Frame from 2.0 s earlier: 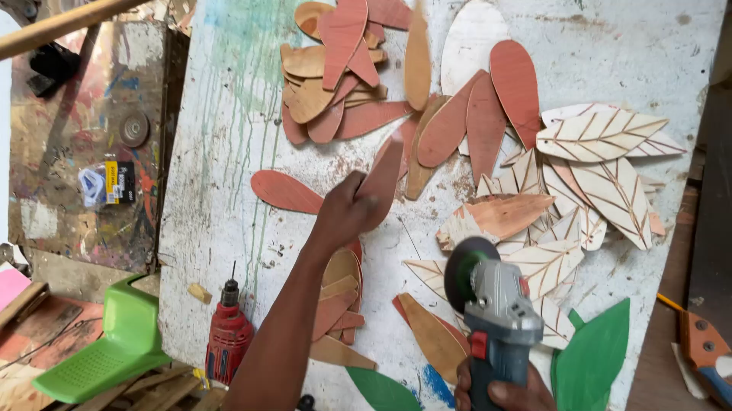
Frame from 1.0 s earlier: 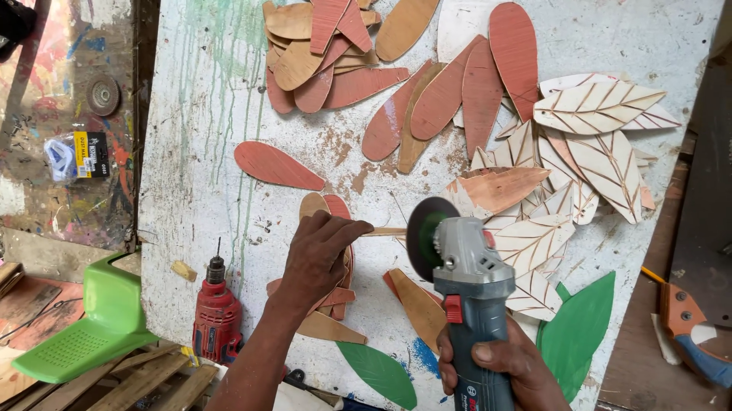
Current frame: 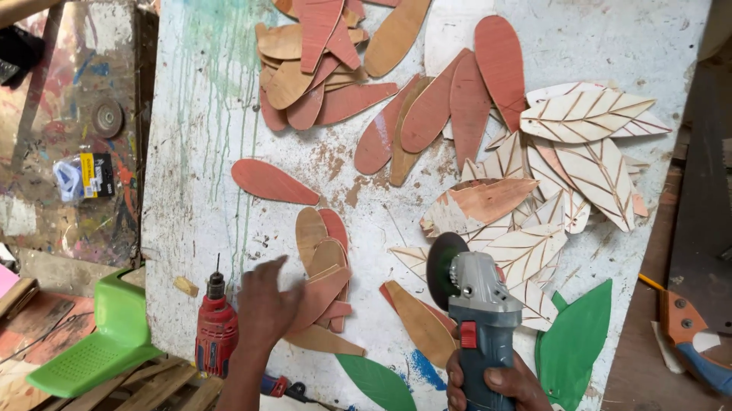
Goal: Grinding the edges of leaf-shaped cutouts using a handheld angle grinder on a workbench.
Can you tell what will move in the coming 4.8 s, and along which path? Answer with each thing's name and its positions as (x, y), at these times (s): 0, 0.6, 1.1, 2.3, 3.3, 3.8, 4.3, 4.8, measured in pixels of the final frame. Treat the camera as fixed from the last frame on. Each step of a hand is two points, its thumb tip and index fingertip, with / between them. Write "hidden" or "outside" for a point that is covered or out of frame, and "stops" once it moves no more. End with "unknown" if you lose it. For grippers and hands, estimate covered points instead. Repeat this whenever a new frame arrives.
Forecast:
angle grinder: (483, 317) (513, 335) (505, 321) (514, 369) (564, 391) (538, 382) (514, 373) (509, 364)
red wooden leaf cutout: (320, 297) (320, 297) (320, 297) (320, 297) (303, 300) (343, 282) (361, 269) (339, 274)
red wooden leaf cutout: (432, 105) (433, 121) (425, 231) (402, 315) (375, 276) stops
left hand: (301, 284)/(285, 258) (428, 126)/(432, 80) (397, 237)/(417, 223) (383, 318)/(390, 308) (314, 310)/(301, 305) (351, 303)/(314, 270) (373, 288)/(342, 265) (392, 306)/(386, 290)
right hand: (489, 367)/(454, 335) (502, 397)/(476, 341) (495, 380)/(478, 338) outside/(491, 384) outside/(539, 406) outside/(511, 384) outside/(488, 376) outside/(489, 381)

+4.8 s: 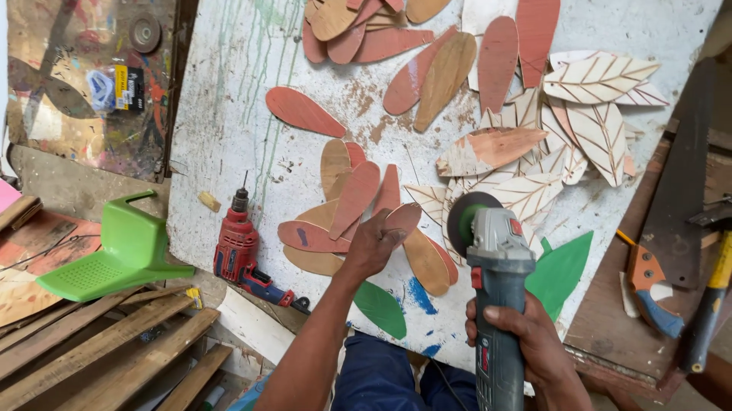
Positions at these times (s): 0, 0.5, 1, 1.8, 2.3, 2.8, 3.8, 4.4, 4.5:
angle grinder: (498, 274) (482, 272) (487, 275) (494, 284) (476, 277) (491, 282) (493, 284) (492, 286) (486, 288)
red wooden leaf cutout with tan back: (399, 223) (411, 225) (412, 231) (410, 239) (408, 244) (415, 260) (419, 260) (415, 245) (416, 248)
left hand: (399, 232)/(394, 220) (406, 230)/(404, 228) (410, 234)/(417, 227) (415, 245)/(405, 235) (410, 251)/(401, 237) (418, 253)/(415, 245) (422, 254)/(417, 248) (409, 256)/(405, 246) (407, 258)/(404, 254)
right hand: (488, 314)/(478, 290) (472, 309)/(464, 288) (482, 312)/(468, 293) (493, 320)/(475, 302) (466, 313)/(457, 290) (479, 313)/(470, 298) (484, 314)/(473, 300) (479, 320)/(470, 306) (471, 321)/(463, 301)

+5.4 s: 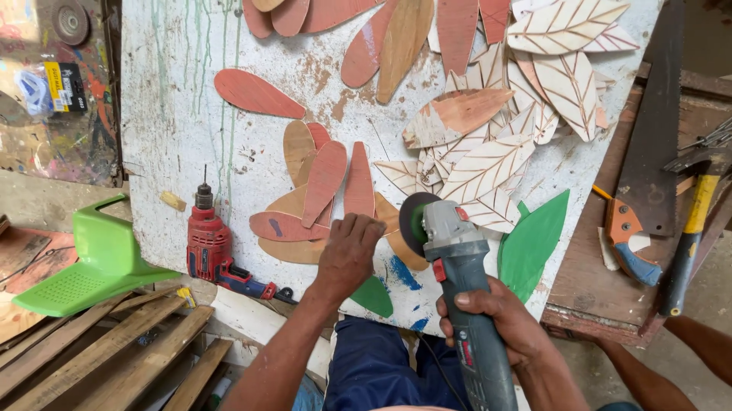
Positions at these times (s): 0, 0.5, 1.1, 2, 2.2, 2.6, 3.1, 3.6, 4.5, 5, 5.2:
angle grinder: (460, 265) (457, 278) (474, 259) (472, 267) (461, 269) (473, 270) (471, 265) (475, 273) (469, 261) (463, 258) (457, 258)
red wooden leaf cutout with tan back: (383, 232) (342, 218) (384, 240) (390, 231) (383, 232) (393, 233) (396, 241) (385, 219) (389, 229) stops
left hand: (366, 234)/(380, 227) (366, 225)/(375, 217) (373, 250)/(382, 242) (380, 239)/(387, 234) (377, 237)/(388, 229) (392, 239)/(396, 231) (396, 241)/(394, 240) (385, 220)/(394, 217) (390, 233)/(387, 230) (392, 238)/(384, 243) (387, 241)/(383, 240)
right hand: (457, 302)/(442, 284) (452, 318)/(438, 289) (478, 296)/(458, 280) (466, 304)/(452, 289) (456, 308)/(444, 290) (484, 303)/(447, 285) (478, 298)/(450, 285) (484, 312)/(452, 292) (462, 296)/(447, 281) (448, 295)/(443, 273) (443, 294)/(435, 268)

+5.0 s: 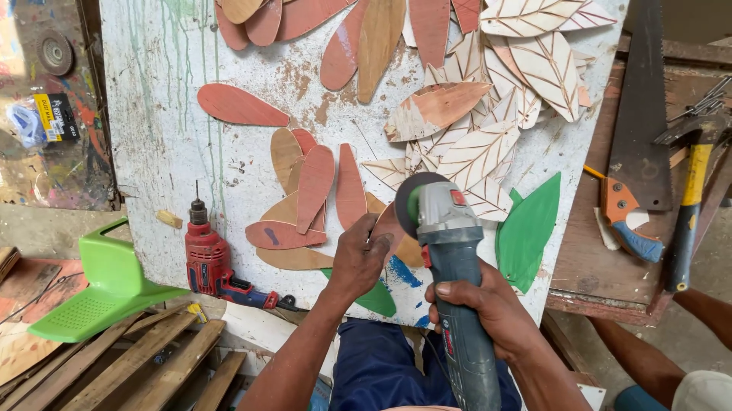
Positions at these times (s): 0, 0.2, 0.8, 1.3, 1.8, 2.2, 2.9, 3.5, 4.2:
angle grinder: (453, 251) (447, 252) (469, 254) (472, 257) (455, 262) (465, 263) (454, 272) (479, 268) (484, 264)
red wooden leaf cutout with tan back: (387, 232) (385, 233) (394, 250) (393, 246) (386, 226) (387, 225) (377, 227) (371, 249) (347, 237)
left hand: (384, 238)/(376, 243) (379, 241)/(375, 241) (395, 243)/(397, 236) (395, 239)/(393, 238) (384, 236)/(392, 224) (378, 232)/(387, 223) (370, 233)/(384, 222) (369, 248)/(361, 243) (233, 212)/(236, 202)
right hand: (439, 289)/(435, 269) (434, 289)/(427, 263) (456, 286)/(448, 264) (461, 288)/(453, 275) (446, 299)/(439, 277) (459, 301)/(447, 286) (450, 309)/(438, 296) (483, 299)/(460, 283) (469, 302)/(460, 294)

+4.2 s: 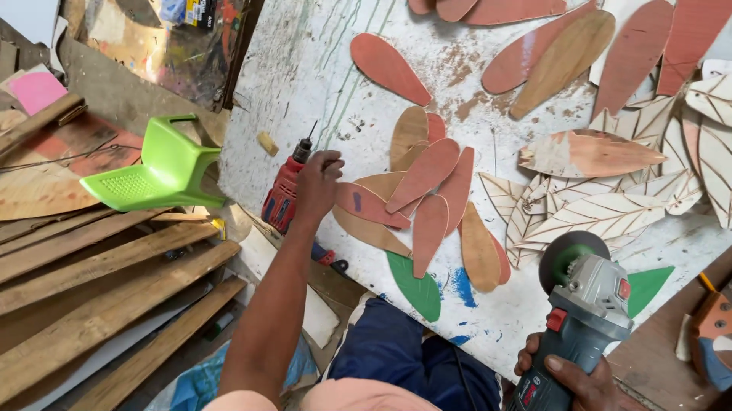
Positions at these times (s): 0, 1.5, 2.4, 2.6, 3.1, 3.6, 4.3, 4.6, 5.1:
angle grinder: (581, 325) (563, 386) (547, 344) (548, 336) (551, 354) (542, 364) (550, 385) (560, 391) (575, 386)
red wooden leaf cutout: (424, 174) (424, 174) (424, 174) (424, 174) (417, 167) (432, 158) stops
red wooden leaf cutout: (456, 188) (456, 188) (456, 188) (456, 188) (456, 188) (456, 188) (456, 188) (456, 188) (426, 206)
red wooden leaf cutout with tan back: (428, 232) (428, 232) (428, 232) (428, 232) (428, 232) (428, 232) (405, 225) (399, 205) (381, 204)
red leaf cutout with purple mark: (366, 204) (361, 242) stops
tan wooden leaf cutout: (478, 249) (478, 249) (478, 249) (478, 249) (478, 249) (478, 249) (478, 249) (478, 249) (455, 274)
red wooden leaf cutout: (501, 260) (501, 260) (501, 260) (501, 260) (501, 260) (501, 260) (501, 260) (501, 260) (471, 276)
two-sided tan and red leaf cutout: (380, 185) (380, 185) (361, 136) (324, 124) (342, 133) stops
left hand: (338, 167)/(343, 157) (346, 256)/(352, 246) (378, 171)/(345, 139) (349, 161)/(325, 145) (441, 198)/(400, 152) (371, 189)/(348, 172) (409, 230)/(407, 209) (412, 239)/(411, 229) (451, 252)/(457, 246)
right hand: (552, 354)/(538, 340) outside/(533, 383) (512, 368)/(521, 340) (512, 364)/(521, 336) (516, 379)/(523, 351) (506, 389)/(511, 364) (514, 406)/(524, 376) outside/(529, 387) (533, 407)/(541, 382)

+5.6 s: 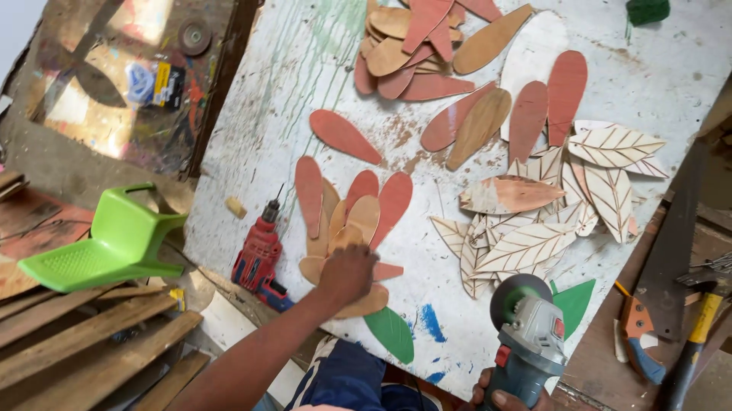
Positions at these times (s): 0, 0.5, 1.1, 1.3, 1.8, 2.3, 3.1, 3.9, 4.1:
angle grinder: (526, 360) (519, 357) (512, 337) (508, 335) (502, 340) (496, 352) (493, 316) (478, 349) (474, 386)
two-sided tan and red leaf cutout: (480, 126) (496, 116) (418, 124) (412, 127) (385, 238) stops
red leaf cutout with lilac streak: (451, 121) (451, 121) (451, 121) (451, 121) (451, 121) (469, 121) (428, 164) (386, 267) (380, 287)
red wooden leaf cutout: (413, 289) (382, 260) (382, 260) (382, 260) (382, 260) (382, 260) (382, 260) hidden hidden
left hand: (364, 267)/(372, 261) (492, 154)/(482, 109) (422, 147)/(421, 145) (416, 152)/(409, 161) (357, 209)/(345, 218) (457, 144)/(452, 114) (418, 178)/(420, 165) (366, 274)/(387, 262) (374, 301)/(378, 298)
right hand: (496, 388)/(502, 357) (483, 382)/(501, 348) (481, 361)/(493, 329) (477, 359)/(488, 328) (481, 354)/(466, 348) (503, 331)/(489, 332) (463, 344)/(464, 328) (466, 394)/(453, 356) outside/(445, 385)

